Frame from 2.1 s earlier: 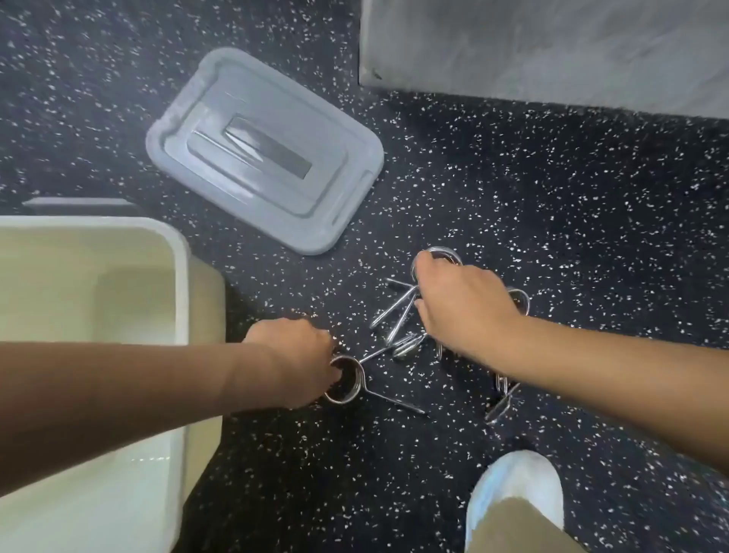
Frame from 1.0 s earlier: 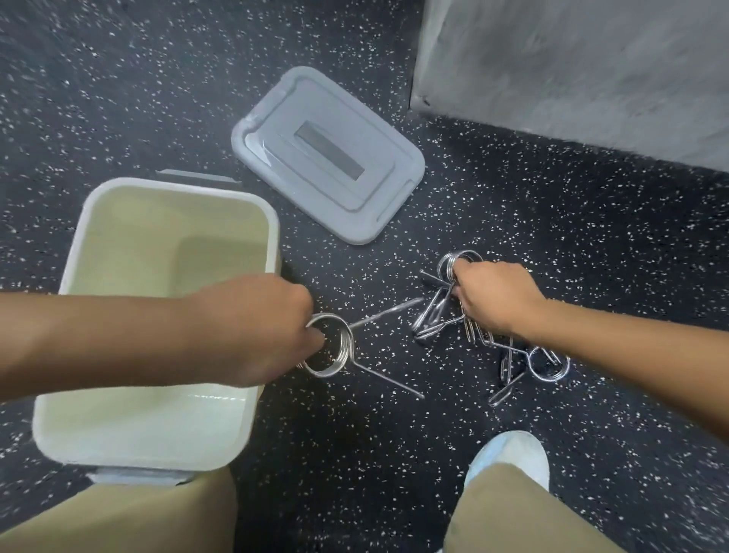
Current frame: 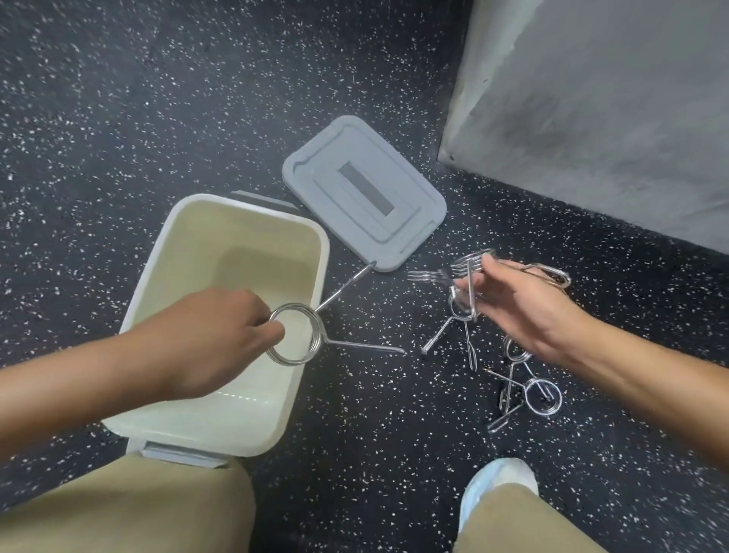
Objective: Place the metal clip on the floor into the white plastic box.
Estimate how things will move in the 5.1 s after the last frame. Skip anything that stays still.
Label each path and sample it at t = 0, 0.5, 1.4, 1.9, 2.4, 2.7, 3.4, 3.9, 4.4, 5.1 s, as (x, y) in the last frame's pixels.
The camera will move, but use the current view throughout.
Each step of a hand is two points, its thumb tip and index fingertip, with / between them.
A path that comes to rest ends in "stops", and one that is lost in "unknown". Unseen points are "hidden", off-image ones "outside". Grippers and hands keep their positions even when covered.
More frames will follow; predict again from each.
metal spring clip: (316, 333) (253, 333) (231, 356) (242, 372) stops
metal spring clip: (478, 271) (417, 256) (327, 275) (296, 268) (218, 272) (235, 278) (227, 283) (243, 290) stops
metal spring clip: (431, 277) (431, 277) (431, 277) (431, 277) (431, 277) (431, 277) (431, 277) (431, 277) (431, 277) (411, 274)
left hand: (276, 319)/(238, 341) (206, 321)/(174, 342) (191, 356)/(204, 359) (194, 346)/(200, 351) (184, 314)/(136, 330) (205, 314)/(164, 327) (241, 307)/(201, 316) (312, 287)/(274, 290) (403, 300)/(397, 284) (368, 291)/(393, 279)
right hand: (484, 260)/(477, 272) (420, 252)/(415, 266) (322, 280)/(340, 292) (290, 280)/(306, 284) (252, 267)/(226, 265) (263, 275)/(253, 287) (247, 266)/(234, 264) (414, 230)/(417, 230) (457, 320)/(461, 307) (470, 316)/(467, 314)

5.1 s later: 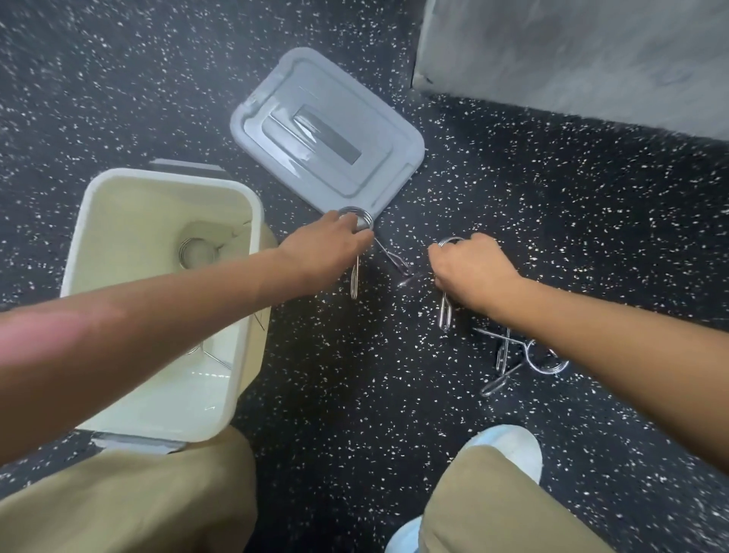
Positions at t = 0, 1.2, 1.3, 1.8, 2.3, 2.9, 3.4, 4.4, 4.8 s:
metal spring clip: (363, 230) (176, 250) (165, 274) (199, 338) (204, 338) (197, 349) stops
metal spring clip: (447, 265) (366, 258) (348, 263) (306, 269) (301, 272) (102, 243) (166, 246) (189, 242) (206, 250)
left hand: (333, 254)/(361, 238) (190, 218)/(178, 230) (179, 252)/(170, 262) (191, 323)/(203, 320) (188, 325)/(213, 303) (187, 331)/(175, 320) (182, 343)/(170, 333) (178, 317)/(154, 315) (224, 285)/(210, 279)
right hand: (457, 270)/(452, 269) (389, 261)/(398, 257) (368, 266)/(382, 262) (336, 278)/(337, 275) (335, 285)/(330, 288) (144, 240)/(154, 254) (189, 247)/(189, 252) (205, 258)/(180, 256) (277, 230)/(238, 224)

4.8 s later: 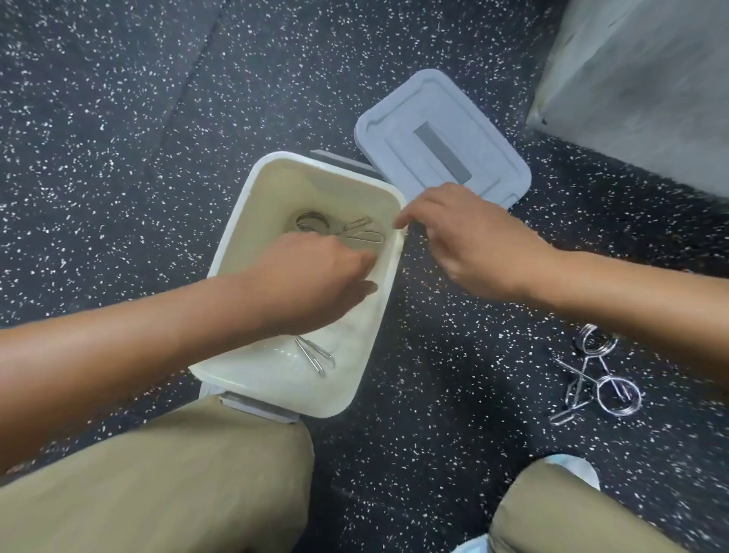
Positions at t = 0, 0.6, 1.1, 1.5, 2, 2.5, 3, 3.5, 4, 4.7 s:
metal spring clip: (593, 349) (593, 349) (633, 361) (602, 351) (595, 354) (583, 300) (543, 310) (323, 290) (308, 314) (300, 300)
metal spring clip: (607, 392) (607, 392) (610, 394) (602, 393) (616, 393) (614, 385) (577, 345) (517, 325) (483, 307) (400, 225)
left hand: (380, 278)/(358, 268) (576, 324)/(543, 296) (649, 359)/(621, 337) (599, 351)/(593, 340) (587, 339)/(590, 338) (585, 291)/(574, 278) (515, 292)/(517, 280) (305, 287)/(287, 293) (297, 306)/(292, 312) (308, 308)/(286, 321)
right hand: (436, 236)/(399, 224) (658, 349)/(644, 337) (623, 391)/(623, 394) (600, 395)/(613, 402) (615, 413)/(625, 412) (614, 396)/(623, 397) (574, 354)/(585, 359) (523, 336)/(534, 345) (490, 327)/(497, 324) (422, 234)/(430, 234)

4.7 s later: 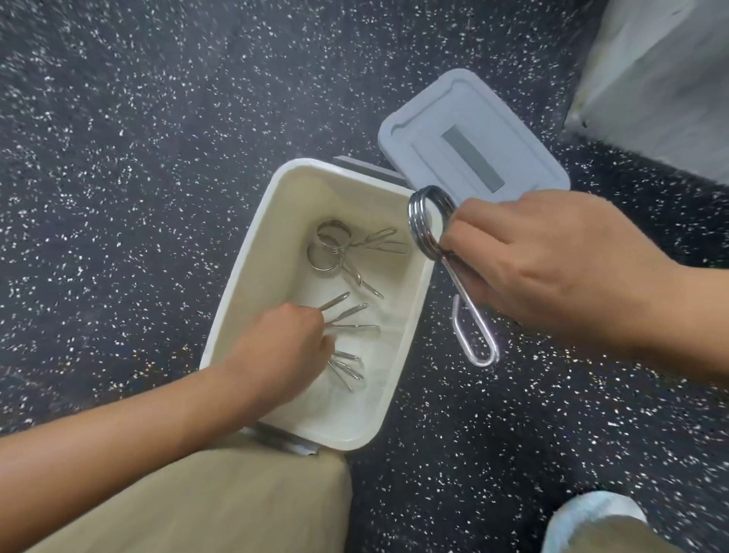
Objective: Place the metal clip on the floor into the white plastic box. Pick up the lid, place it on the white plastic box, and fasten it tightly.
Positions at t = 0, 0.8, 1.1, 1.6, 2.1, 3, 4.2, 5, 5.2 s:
metal spring clip: (323, 323) (237, 301) (237, 301) (237, 301) (237, 301) (237, 301) hidden hidden hidden
metal spring clip: (437, 242) (330, 244) (327, 243) (322, 238) (322, 238) (322, 238) hidden hidden hidden
gray plastic lid: (474, 158) (474, 158) (474, 158) (474, 158) (471, 161) (519, 180) (321, 284) (324, 288) (328, 293)
left hand: (329, 326)/(305, 340) (310, 303)/(283, 323) (308, 299)/(281, 320) (312, 278)/(289, 301) (324, 282)/(299, 300) (338, 280)/(307, 300) (228, 252)/(199, 286) (280, 464)/(323, 340) (272, 441)/(322, 342)
right hand: (462, 252)/(471, 251) (372, 242)/(364, 251) (367, 237)/(360, 243) (408, 152)/(402, 142) (460, 156)/(491, 140) (511, 167)/(545, 158) (299, 254)/(340, 268) (342, 168)/(382, 153) (355, 180)/(388, 171)

